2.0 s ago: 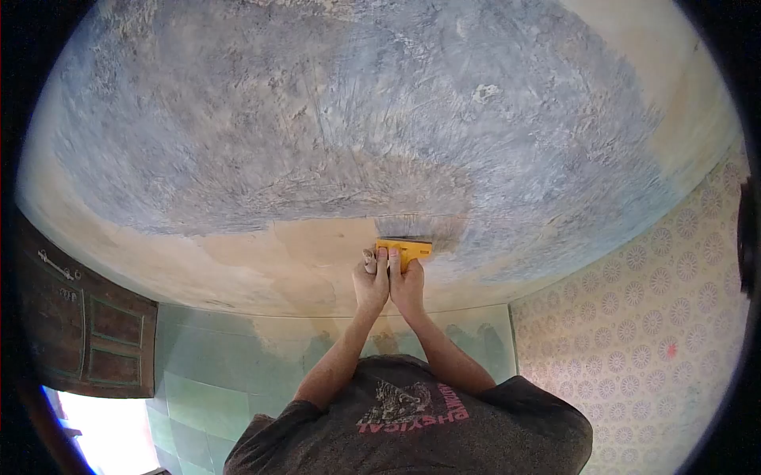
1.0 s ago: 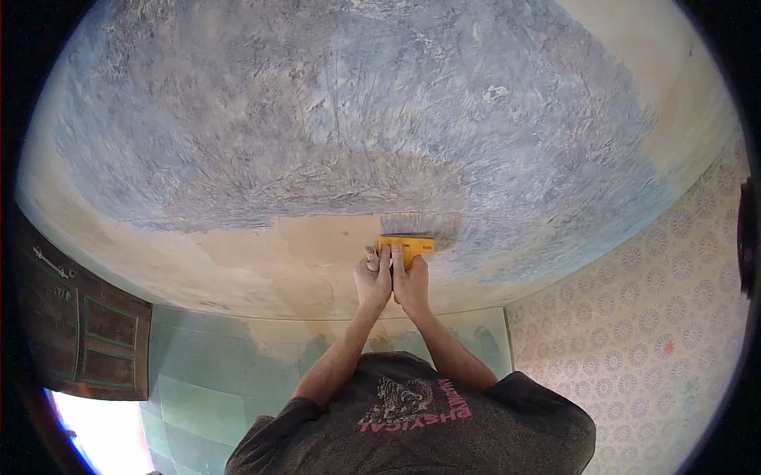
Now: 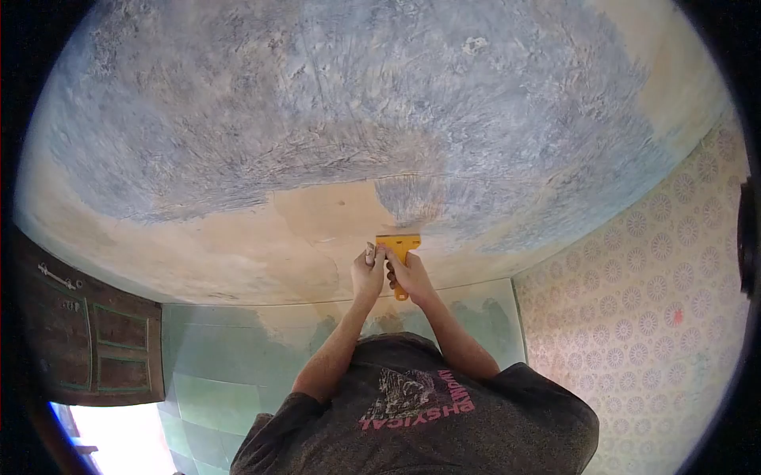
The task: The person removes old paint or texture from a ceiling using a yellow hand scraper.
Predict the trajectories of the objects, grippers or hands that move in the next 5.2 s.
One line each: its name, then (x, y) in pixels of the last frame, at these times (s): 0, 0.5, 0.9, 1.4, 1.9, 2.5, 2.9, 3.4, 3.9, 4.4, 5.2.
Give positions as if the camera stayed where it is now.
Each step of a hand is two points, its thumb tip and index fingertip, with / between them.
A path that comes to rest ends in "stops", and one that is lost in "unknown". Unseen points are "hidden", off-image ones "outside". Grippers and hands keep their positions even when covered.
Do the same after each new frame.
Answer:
yellow hand scraper: (400, 247) (419, 245) (410, 223) (408, 211) stops
left hand: (382, 245)/(382, 257) (374, 257)/(379, 260) (390, 232)/(399, 236) (390, 218)/(398, 232) (388, 216)/(393, 228) (385, 219)/(391, 231) (388, 214)/(393, 228) (384, 208)/(391, 225) (382, 216)/(391, 228) stops
right hand: (390, 248)/(389, 263) (415, 262)/(406, 267) (409, 233)/(403, 253) (407, 221)/(402, 225) (405, 221)/(401, 223) (401, 227)/(399, 230) (404, 223)/(400, 225) (404, 224)/(399, 223) (401, 226)/(395, 229) (401, 225)/(395, 228) (402, 222)/(398, 222)

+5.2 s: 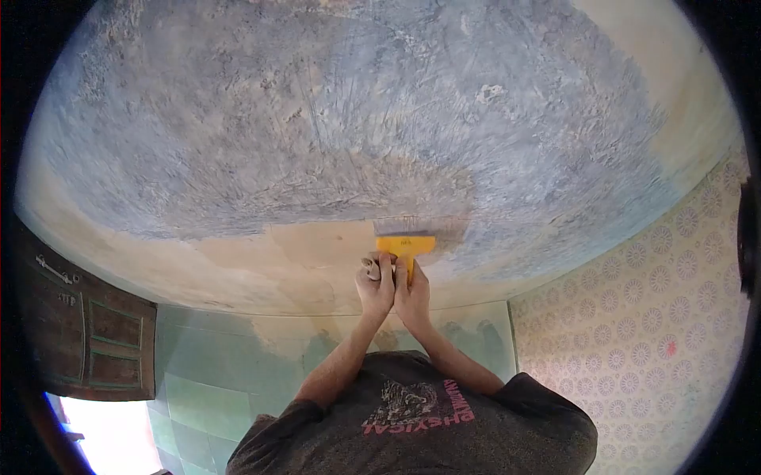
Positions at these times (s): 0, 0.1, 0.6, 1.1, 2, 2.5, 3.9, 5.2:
left hand: (385, 255)/(392, 265) (384, 257)/(390, 264) (383, 253)/(388, 261) (382, 254)/(389, 263) (378, 250)/(386, 263) (378, 243)/(386, 258) stops

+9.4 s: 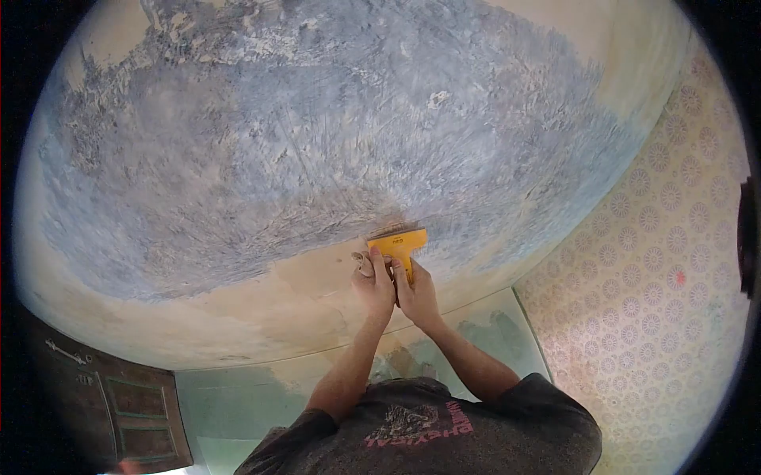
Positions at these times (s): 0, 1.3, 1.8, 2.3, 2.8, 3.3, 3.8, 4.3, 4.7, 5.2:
yellow hand scraper: (400, 246) (405, 313) (398, 314) (411, 268) (419, 243) (418, 241) (420, 240) (426, 254) (425, 282) (431, 279)
left hand: (373, 248)/(386, 262) (396, 314)/(395, 321) (388, 317)/(385, 325) (390, 273)/(398, 284) (404, 251)/(407, 259) (401, 248)/(405, 257) (401, 245)/(406, 255) (411, 257)/(410, 267) (413, 286)/(414, 293) (417, 283)/(413, 286)
right hand: (400, 260)/(392, 263) (401, 322)/(394, 334) (391, 329)/(396, 330) (411, 283)/(404, 295) (424, 255)/(412, 274) (418, 253)/(405, 256) (421, 250)/(409, 252) (424, 265)/(414, 271) (426, 291)/(420, 308) (430, 288)/(421, 306)

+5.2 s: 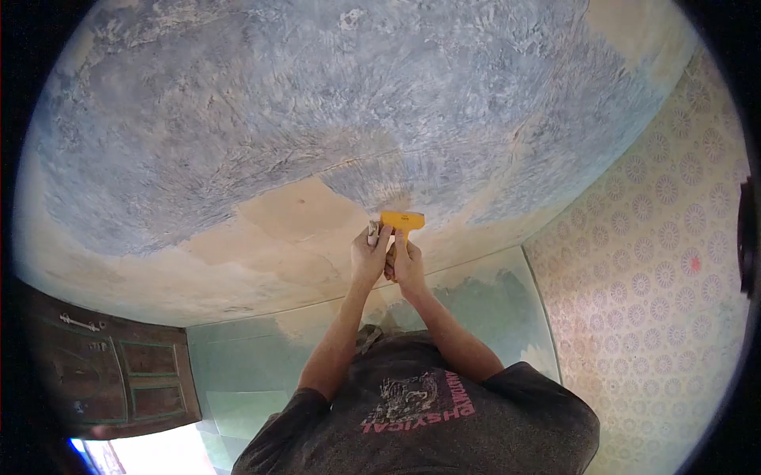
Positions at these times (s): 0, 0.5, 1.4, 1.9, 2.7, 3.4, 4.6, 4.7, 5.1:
yellow hand scraper: (403, 223) (385, 227) (383, 209) (383, 207) (383, 208) (387, 213) (352, 293) (352, 295) (361, 266)
left hand: (387, 227)/(386, 231) (371, 234)/(375, 243) (372, 206)/(376, 223) (374, 208)/(375, 219) (369, 207)/(374, 220) (377, 216)/(379, 239) (336, 302)/(337, 319) (335, 303)/(340, 314) (345, 278)/(357, 285)
right hand: (400, 233)/(391, 252) (384, 236)/(373, 250) (381, 214)/(361, 225) (381, 213)/(359, 227) (381, 216)/(356, 232) (389, 221)/(370, 241) (352, 309)/(357, 314) (349, 313)/(349, 321) (365, 276)/(359, 293)

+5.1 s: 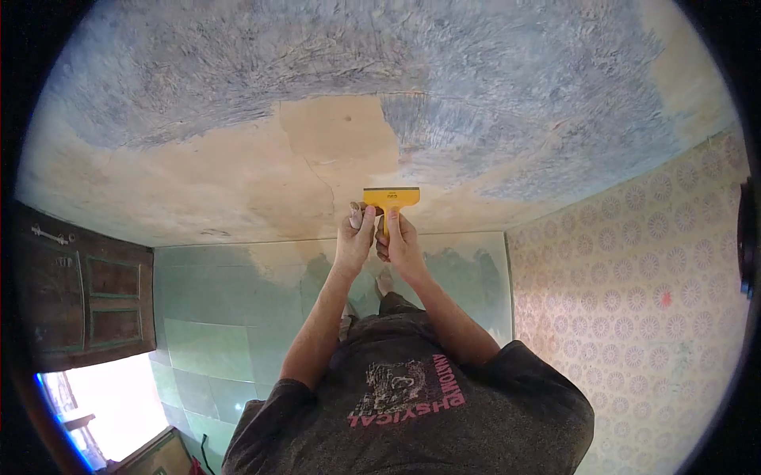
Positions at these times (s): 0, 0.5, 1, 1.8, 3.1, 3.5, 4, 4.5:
yellow hand scraper: (391, 199) (417, 175) (417, 164) (419, 160) (419, 166) (418, 164) stops
left hand: (372, 208)/(380, 219) (401, 181)/(406, 187) (403, 169)/(408, 174) stops
right hand: (394, 211)/(382, 227) (413, 178)/(408, 196) (411, 169)/(408, 175) (413, 164)/(407, 170) (412, 170)/(407, 179) stops

